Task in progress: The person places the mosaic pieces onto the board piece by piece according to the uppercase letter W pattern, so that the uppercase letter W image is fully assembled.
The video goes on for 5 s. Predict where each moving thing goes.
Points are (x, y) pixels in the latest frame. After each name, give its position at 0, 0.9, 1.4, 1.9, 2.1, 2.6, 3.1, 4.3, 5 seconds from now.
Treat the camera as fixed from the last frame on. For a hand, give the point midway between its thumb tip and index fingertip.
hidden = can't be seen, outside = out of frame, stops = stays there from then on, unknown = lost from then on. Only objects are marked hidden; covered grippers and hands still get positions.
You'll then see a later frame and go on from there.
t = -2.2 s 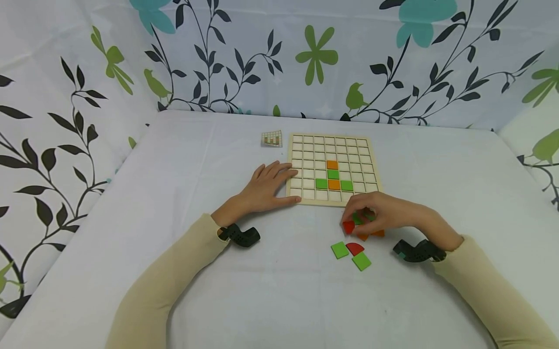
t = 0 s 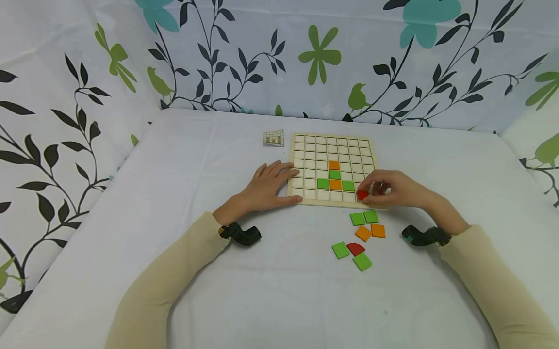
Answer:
right hand: (358, 196) (355, 188) (355, 187) (355, 186) (355, 186) (354, 187) (355, 187) (354, 201) (356, 213)

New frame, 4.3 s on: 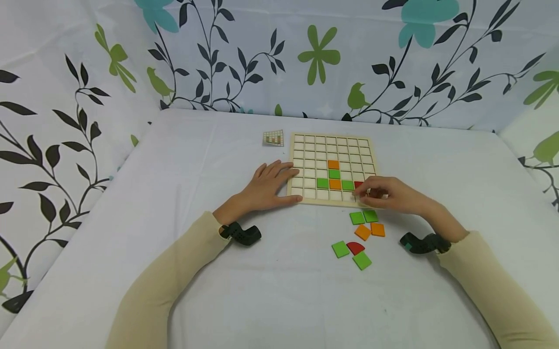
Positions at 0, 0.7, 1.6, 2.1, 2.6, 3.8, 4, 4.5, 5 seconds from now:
green square mosaic piece: (357, 218) (357, 218) (358, 219) (358, 219) (357, 219) (360, 209) (360, 205) (360, 198) (362, 189)
right hand: (353, 200) (355, 212) (353, 221) (353, 222) (353, 221) (356, 210) (356, 206) (356, 198) (356, 190)

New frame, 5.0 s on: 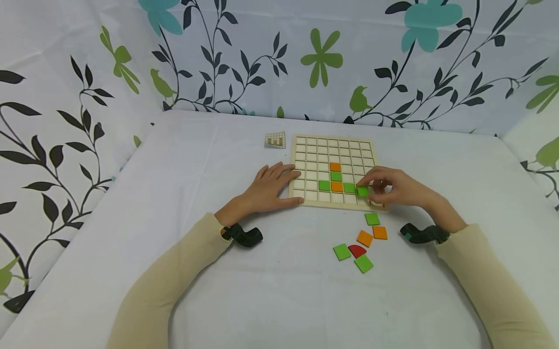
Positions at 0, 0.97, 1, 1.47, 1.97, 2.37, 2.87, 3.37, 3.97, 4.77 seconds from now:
green square mosaic piece: (363, 192) (362, 182) (362, 181) stops
right hand: (358, 193) (357, 183) (357, 183) (355, 180) (355, 179) (355, 179) (355, 178) (356, 179) (358, 181) (358, 187)

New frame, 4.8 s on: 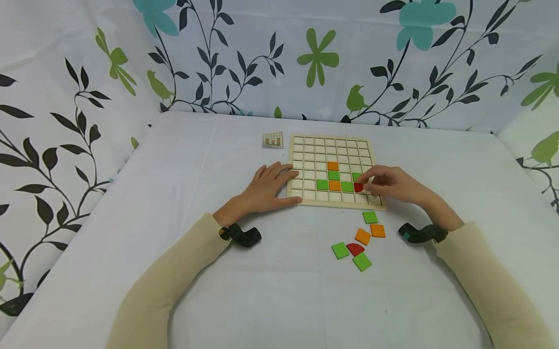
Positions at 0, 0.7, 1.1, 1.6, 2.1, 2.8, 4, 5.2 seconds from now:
orange square mosaic piece: (362, 237) (362, 237) (362, 237) (362, 237) (362, 237) (362, 237) (363, 237) (362, 225)
right hand: (356, 186) (357, 196) (358, 199) (358, 206) (359, 218) (359, 234) (358, 238) (358, 228)

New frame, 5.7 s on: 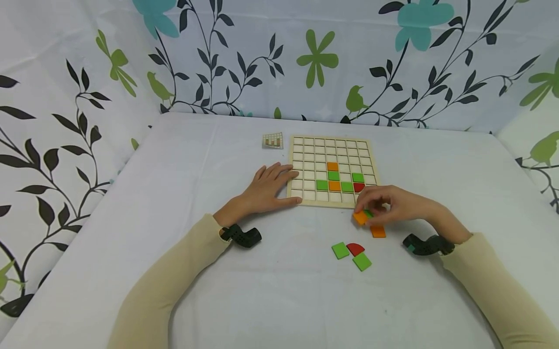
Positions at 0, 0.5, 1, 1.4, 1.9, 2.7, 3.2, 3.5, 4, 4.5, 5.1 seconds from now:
orange square mosaic piece: (361, 217) (359, 209) (356, 200) (358, 195) (358, 189) (358, 174) (357, 170) stops
right hand: (357, 220) (356, 211) (354, 201) (354, 196) (355, 189) (353, 174) (354, 169) stops

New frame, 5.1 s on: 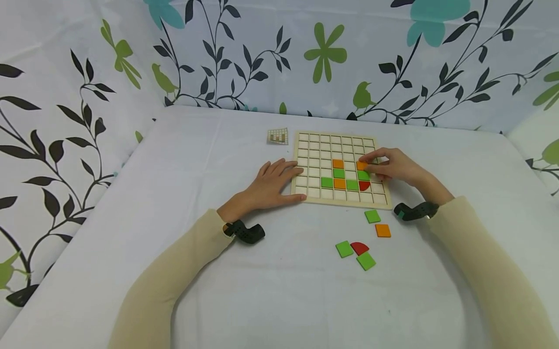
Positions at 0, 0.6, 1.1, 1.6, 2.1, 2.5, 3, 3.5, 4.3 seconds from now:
right hand: (358, 164) (359, 166) (361, 167) (362, 169) (363, 174) (363, 180) (365, 187) (366, 198) (368, 213)

